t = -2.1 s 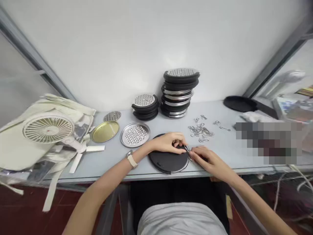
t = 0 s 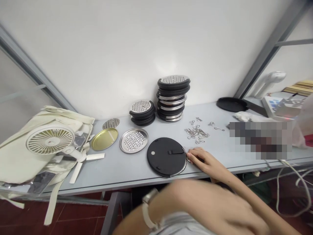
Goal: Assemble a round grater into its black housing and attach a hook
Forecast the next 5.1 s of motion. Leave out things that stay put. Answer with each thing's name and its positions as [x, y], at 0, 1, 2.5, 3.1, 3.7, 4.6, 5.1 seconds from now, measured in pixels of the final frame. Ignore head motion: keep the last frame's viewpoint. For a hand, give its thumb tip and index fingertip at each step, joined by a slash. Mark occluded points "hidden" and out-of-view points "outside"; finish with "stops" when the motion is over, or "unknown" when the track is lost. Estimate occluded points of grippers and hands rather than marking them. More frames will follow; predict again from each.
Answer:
small metal hook: [188, 157] [185, 153] [186, 153] [186, 153] [184, 151] [188, 151] [188, 146]
left hand: outside [182, 155]/[185, 150] [183, 155]/[184, 151] [183, 155]/[183, 151] [182, 155]/[183, 150] [182, 154]/[184, 151] [185, 173]/[183, 150]
right hand: [187, 154]/[192, 164] [186, 154]/[194, 164] [187, 154]/[195, 163] [187, 153]/[193, 162] [185, 152]/[192, 162] [189, 151]/[198, 160] [190, 149]/[197, 157]

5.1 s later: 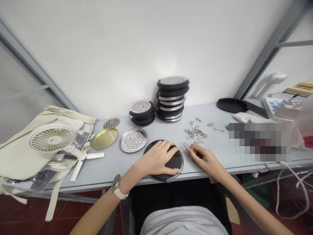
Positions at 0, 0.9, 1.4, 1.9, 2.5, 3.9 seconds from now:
black round housing with grater face: [163, 160] [149, 129] [143, 113] [140, 103] stops
small metal hook: [186, 146] [195, 142] [193, 142] [194, 142] [189, 144] hidden
silver rimmed grater plate: [134, 140] [134, 140] [134, 140] [134, 140] [133, 140] [135, 148]
left hand: [182, 172]/[181, 150] [142, 125]/[141, 124] unknown
right hand: [188, 150]/[195, 158] [197, 143]/[199, 148] [196, 144]/[199, 149] [198, 145]/[198, 146] [194, 149]/[193, 148] [191, 156]/[184, 151]

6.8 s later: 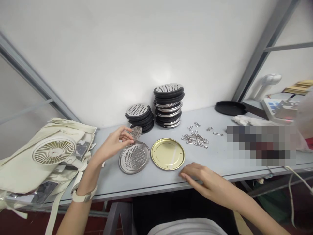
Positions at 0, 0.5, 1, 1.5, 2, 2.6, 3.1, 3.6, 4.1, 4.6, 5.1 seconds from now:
small perforated metal disc: [135, 134] [172, 154] [165, 154] [163, 154] [166, 155] [171, 156] [172, 157] stops
left hand: [134, 141]/[133, 132] [166, 159]/[171, 149] [153, 142]/[154, 143] [154, 144]/[156, 146] [155, 148]/[157, 143] [173, 168]/[176, 147] [176, 181]/[182, 145] [178, 179]/[183, 149] [178, 178]/[183, 153] [179, 178]/[184, 151] [178, 179]/[183, 149]
right hand: [184, 171]/[182, 176] [191, 154]/[184, 151] [175, 162]/[167, 155] [172, 165]/[164, 154] [176, 159]/[170, 152] [183, 153]/[180, 148] [184, 153]/[180, 147] [185, 153]/[180, 149] [185, 154]/[180, 149] [186, 154]/[180, 150] [182, 148]/[179, 149]

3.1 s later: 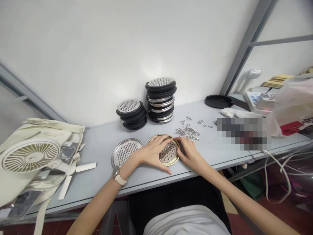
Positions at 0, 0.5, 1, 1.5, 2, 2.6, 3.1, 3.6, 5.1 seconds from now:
left hand: [170, 175]/[175, 139] [173, 173]/[177, 143] [173, 171]/[177, 147] [174, 172]/[177, 145] [173, 173]/[176, 143] [172, 170]/[176, 143] [173, 169]/[175, 141] [172, 167]/[176, 142] [173, 169]/[175, 144]
right hand: [178, 147]/[173, 142] [178, 147]/[174, 143] [179, 147]/[173, 143] [179, 147]/[173, 144] [175, 142]/[172, 144] stops

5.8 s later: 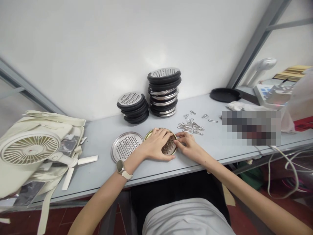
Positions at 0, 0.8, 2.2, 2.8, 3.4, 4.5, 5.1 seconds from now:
left hand: [175, 158]/[176, 137] [175, 157]/[175, 138] [174, 153]/[174, 142] [175, 153]/[173, 140] [170, 159]/[172, 134] [174, 157]/[173, 135] [169, 161]/[164, 131]
right hand: [174, 141]/[173, 146] [176, 140]/[174, 148] [180, 146]/[177, 136] [180, 146]/[177, 137] [179, 146]/[176, 138] [178, 145]/[175, 144] [173, 155]/[161, 132]

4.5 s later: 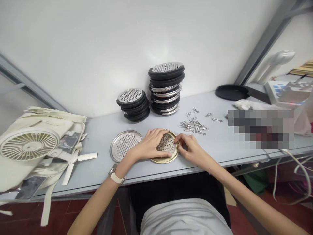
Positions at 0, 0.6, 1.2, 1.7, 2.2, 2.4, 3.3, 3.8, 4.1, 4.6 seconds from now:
left hand: [173, 157]/[173, 134] [168, 162]/[164, 130] [168, 162]/[162, 125] [165, 160]/[161, 125] [165, 159]/[160, 126] [164, 158]/[159, 125] [163, 163]/[164, 129] [162, 162]/[162, 125] stops
right hand: [179, 145]/[175, 143] [172, 155]/[161, 130] [171, 157]/[159, 128] [170, 156]/[160, 132] [173, 152]/[159, 135] [173, 148]/[159, 139] [169, 157]/[157, 128] [168, 156]/[156, 124] [167, 156]/[155, 127] [167, 156]/[155, 129]

